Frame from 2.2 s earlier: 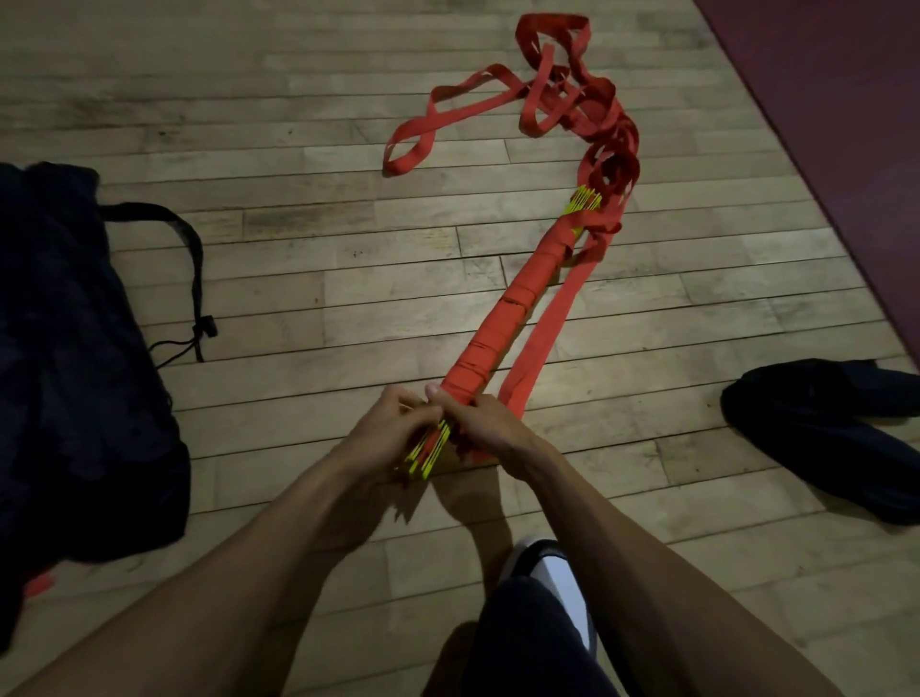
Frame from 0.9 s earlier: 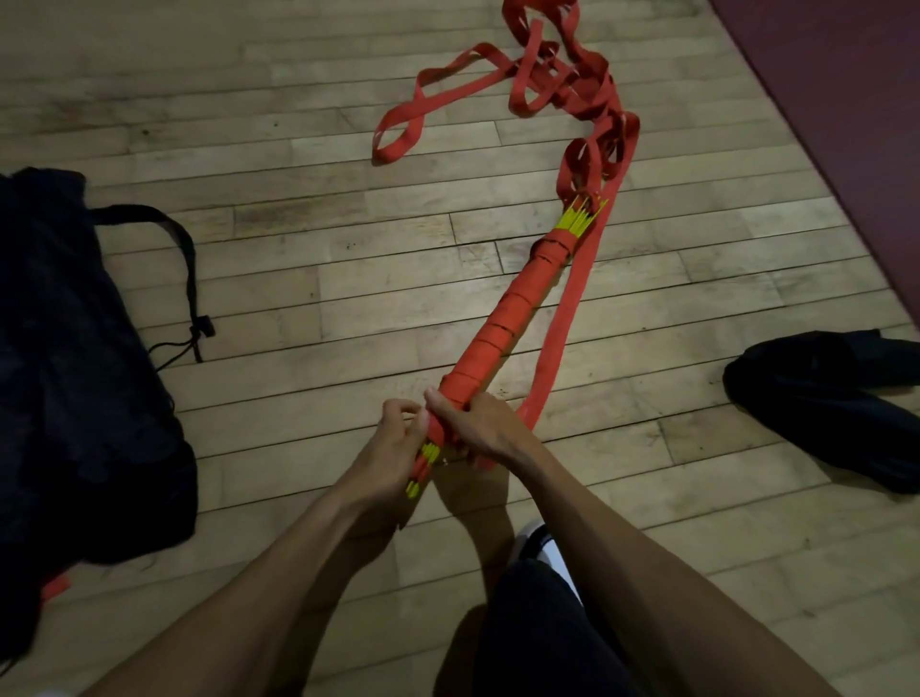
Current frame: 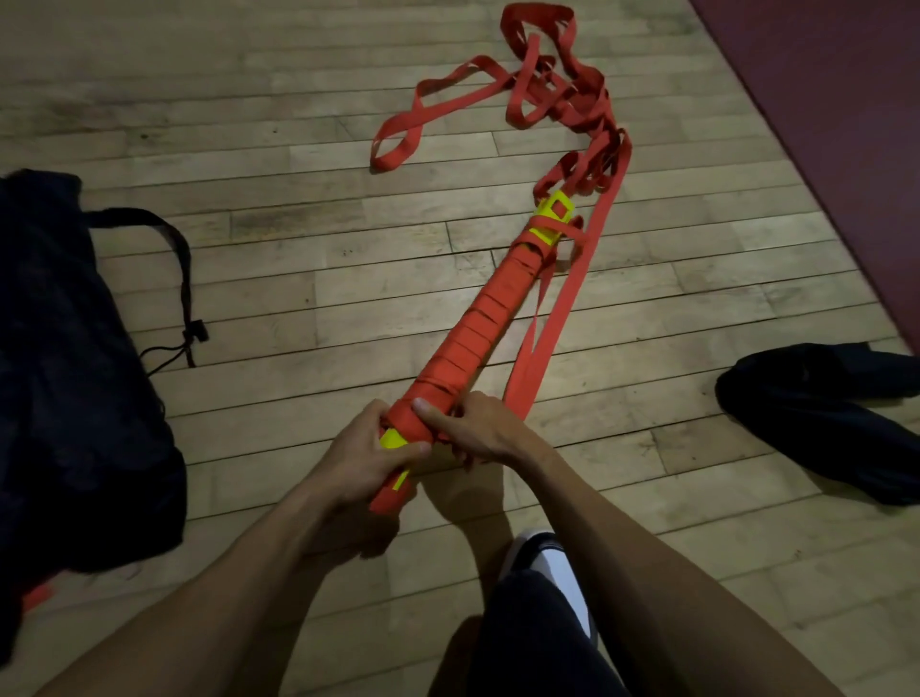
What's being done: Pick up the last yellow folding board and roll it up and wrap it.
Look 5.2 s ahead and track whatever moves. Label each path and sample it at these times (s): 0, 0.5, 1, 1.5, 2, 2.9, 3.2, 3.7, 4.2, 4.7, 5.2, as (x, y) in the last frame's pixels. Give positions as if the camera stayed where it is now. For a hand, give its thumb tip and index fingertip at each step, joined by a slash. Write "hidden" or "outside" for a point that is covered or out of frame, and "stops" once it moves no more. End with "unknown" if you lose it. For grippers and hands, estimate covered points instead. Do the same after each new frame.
yellow slat bundle with red strap (agility ladder): (474, 338) (442, 335) (425, 339) (418, 333) (433, 342) (410, 344) (415, 356) (402, 351) (411, 354) (416, 375) (419, 370)
left hand: (428, 445)/(404, 424) (384, 417)/(399, 430) (422, 452)/(392, 437) (413, 452)/(388, 419) (412, 435)/(395, 413) (401, 396)/(416, 407) (427, 442)/(399, 430) (409, 429)/(389, 421) (389, 398)/(408, 414) (421, 437)/(407, 406) (414, 426)/(409, 409)
right hand: (416, 397)/(431, 420) (402, 399)/(419, 431) (386, 401)/(412, 431) (392, 391)/(434, 433) (387, 399)/(415, 418) (386, 361)/(417, 408) (384, 381)/(415, 423) (380, 385)/(417, 419) (389, 387)/(410, 429) (381, 398)/(410, 422) (383, 383)/(410, 421)

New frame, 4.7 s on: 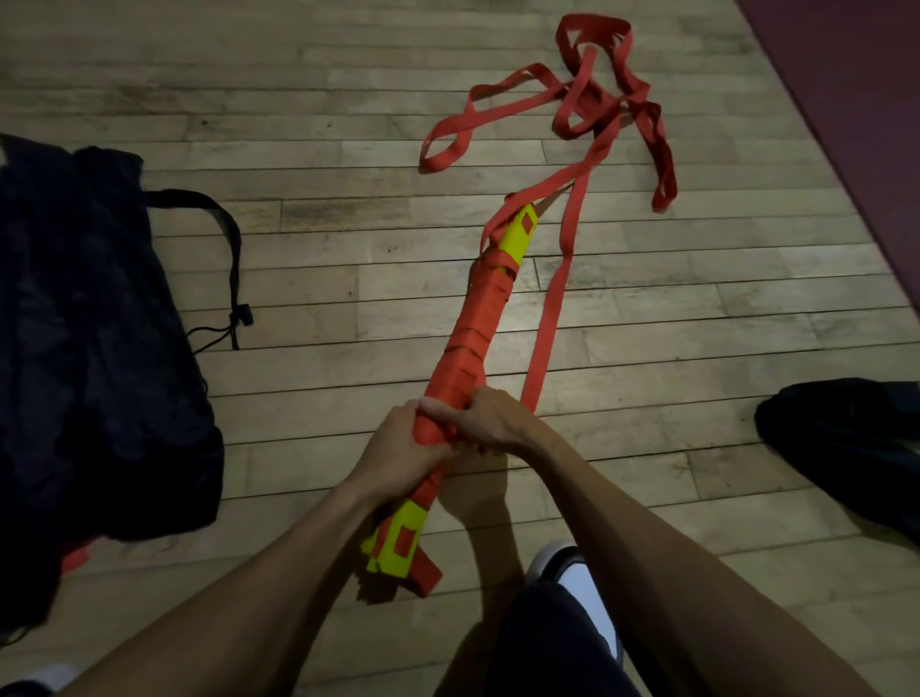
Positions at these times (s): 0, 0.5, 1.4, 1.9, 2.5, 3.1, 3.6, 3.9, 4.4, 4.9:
yellow slat bundle with red strap (agility ladder): (457, 377) (460, 371) (424, 359) (434, 374) (460, 384) (465, 408) (467, 405) (472, 400) (456, 427) (452, 425)
left hand: (458, 438)/(444, 406) (451, 427)/(446, 409) (443, 428)/(412, 398) (452, 417)/(440, 421) (473, 449)/(451, 388) (485, 345)/(452, 319) (396, 332)/(409, 315) (441, 332)/(453, 312) (485, 317)/(445, 305) (501, 306)/(474, 261)
right hand: (422, 396)/(447, 422) (426, 382)/(448, 422) (412, 379)/(451, 418) (432, 373)/(472, 421) (437, 364)/(446, 391) (444, 400)/(453, 422) (454, 375)/(453, 401) (471, 364)/(470, 393) (446, 407)/(448, 438) (440, 412)/(440, 436)

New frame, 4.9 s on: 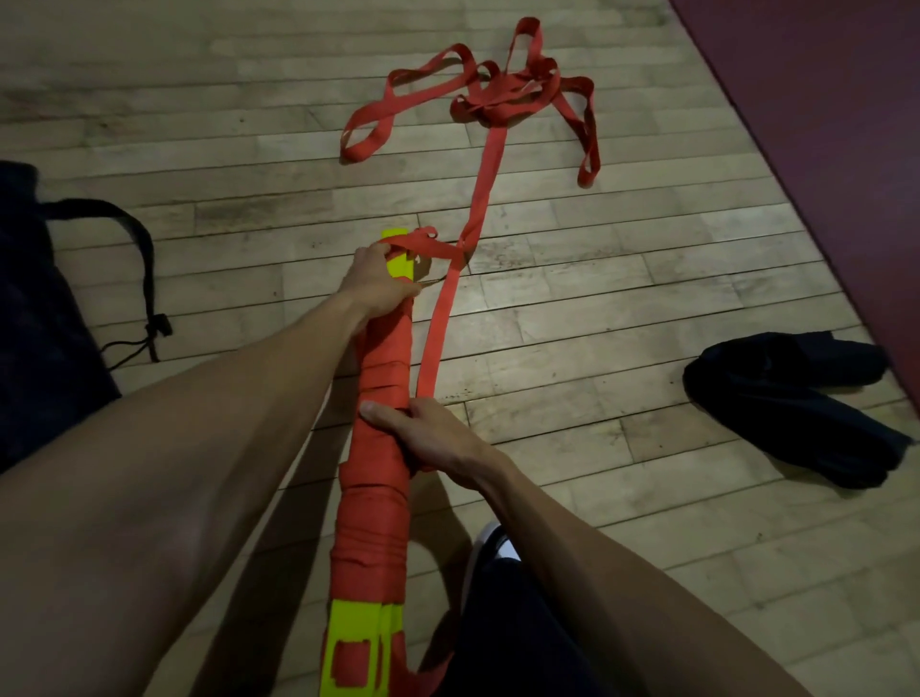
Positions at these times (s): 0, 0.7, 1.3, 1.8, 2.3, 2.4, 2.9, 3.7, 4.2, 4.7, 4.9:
yellow slat bundle with red strap (agility ladder): (382, 417) (372, 363) (244, 385) (225, 397) (245, 401) (253, 400) (254, 406) (257, 413) (276, 414) (260, 410) (259, 404)
left hand: (425, 293)/(397, 249) (330, 307)/(372, 359) (271, 423)/(261, 392) (218, 426)/(239, 410) (282, 446)/(240, 433) (279, 444)/(243, 439) (271, 445)/(269, 441) (284, 463)/(243, 442) (266, 442)/(293, 455) (285, 442)/(260, 438) (246, 424)/(264, 431)
right hand: (361, 404)/(369, 429) (345, 354)/(355, 368) (277, 392)/(309, 404) (264, 421)/(272, 442) (232, 410)/(275, 452) (231, 417)/(277, 453) (232, 398)/(283, 449) (229, 412)/(284, 452) (254, 418)/(297, 451) (250, 415)/(312, 435) (258, 378)/(310, 435)

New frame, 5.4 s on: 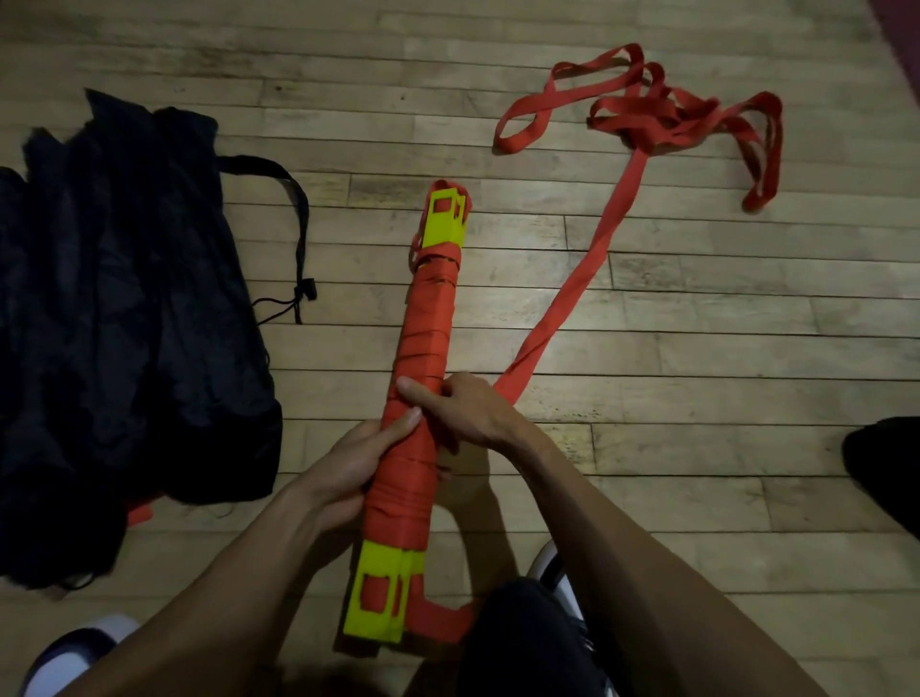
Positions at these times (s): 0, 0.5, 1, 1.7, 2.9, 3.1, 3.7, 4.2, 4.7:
yellow slat bundle with red strap (agility ladder): (417, 395) (429, 392) (420, 401) (405, 402) (410, 410) (416, 413) (410, 415) (403, 413) (416, 420)
left hand: (426, 417)/(440, 433) (417, 409)/(426, 423) (433, 428)/(402, 414) (404, 401)/(417, 412) (418, 407)/(414, 401) (440, 442)/(440, 430) (439, 440)/(416, 422) (420, 407)/(424, 413) (411, 407)/(405, 398)
right hand: (400, 378)/(430, 421) (410, 382)/(442, 429) (392, 379)/(429, 425) (393, 366)/(442, 408) (403, 365)/(439, 418) (393, 379)/(423, 423) (398, 390)/(453, 429) (403, 375)/(453, 423) (409, 399)/(436, 424)

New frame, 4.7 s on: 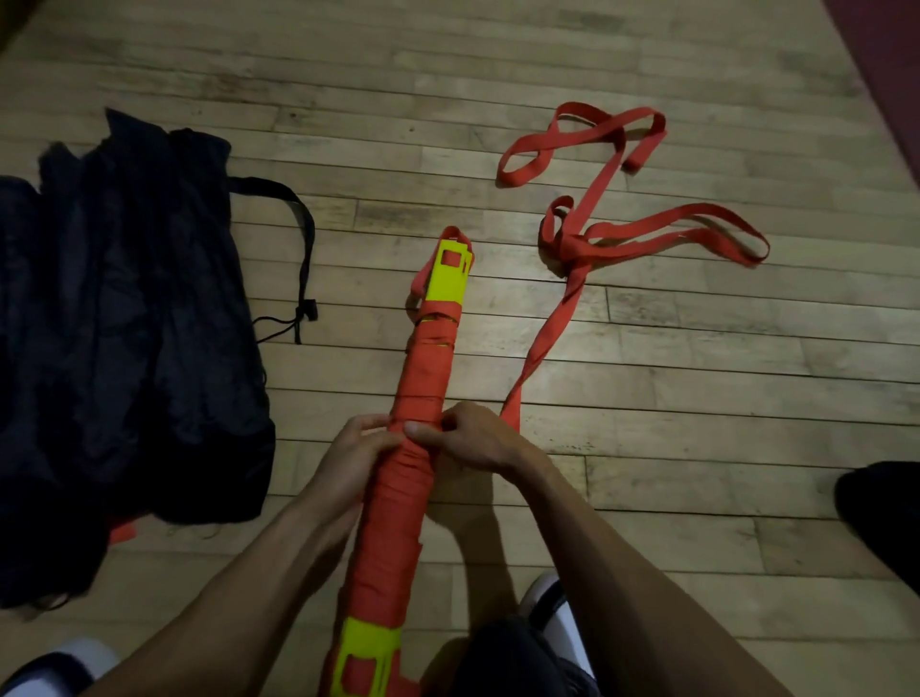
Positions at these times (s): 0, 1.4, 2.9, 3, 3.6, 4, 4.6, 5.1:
yellow slat bundle with red strap (agility ladder): (410, 446) (408, 446) (406, 460) (404, 457) (393, 448) (384, 446) stops
left hand: (405, 432)/(400, 423) (412, 425)/(423, 408) (414, 427)/(424, 431) (423, 437)/(415, 432) (389, 402)/(413, 421) (414, 435)/(383, 419) (375, 386)/(414, 401) (382, 390)/(401, 395)
right hand: (403, 425)/(429, 450) (397, 399)/(438, 436) (398, 396)/(442, 444) (399, 395)/(453, 433) (388, 392)/(418, 448) (390, 396)/(433, 444) (375, 419)/(380, 429) (388, 400)/(432, 444)

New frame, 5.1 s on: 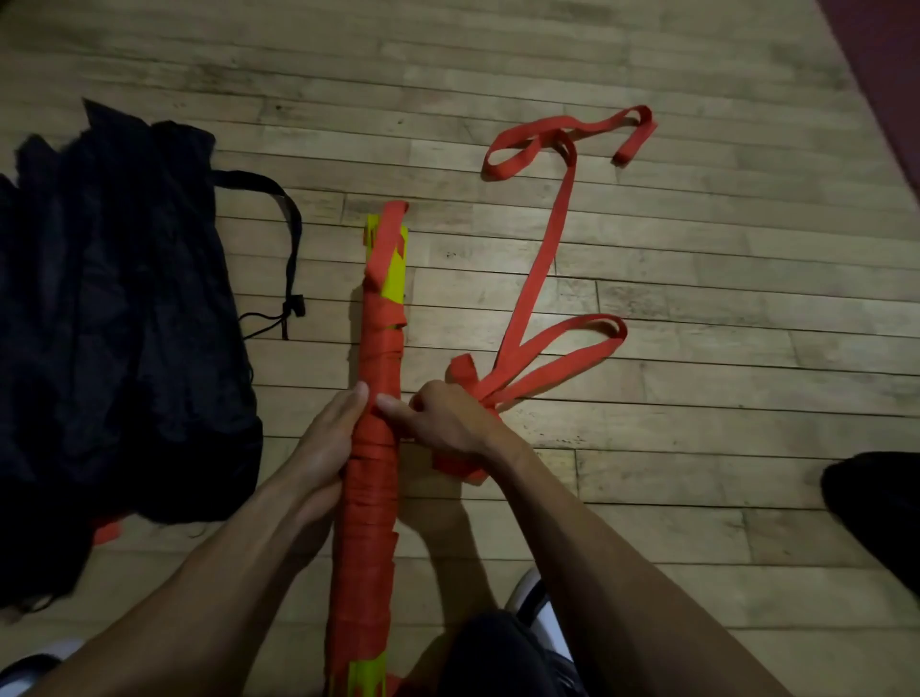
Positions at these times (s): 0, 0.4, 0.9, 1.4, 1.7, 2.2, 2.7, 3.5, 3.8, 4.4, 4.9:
yellow slat bundle with red strap (agility ladder): (374, 438) (372, 436) (368, 447) (380, 445) (367, 445) (386, 445) (385, 448) (390, 451) (401, 457) (399, 453) (373, 469)
left hand: (369, 385)/(389, 390) (385, 391)/(397, 396) (382, 377)/(372, 392) (418, 410)/(411, 394) (404, 384)/(384, 388) (416, 405)/(412, 393) (373, 368)/(406, 378) (386, 375)/(407, 384) (387, 393)/(391, 397) (403, 382)/(409, 380) (423, 405)/(397, 388)
right hand: (375, 396)/(420, 439) (366, 392)/(407, 437) (408, 434)/(426, 426) (420, 410)/(423, 431) (405, 404)/(420, 426) (416, 418)/(420, 436) (411, 409)/(420, 421) (428, 405)/(433, 426) (433, 410)/(433, 426) (424, 395)/(439, 412) (418, 429)/(429, 431)

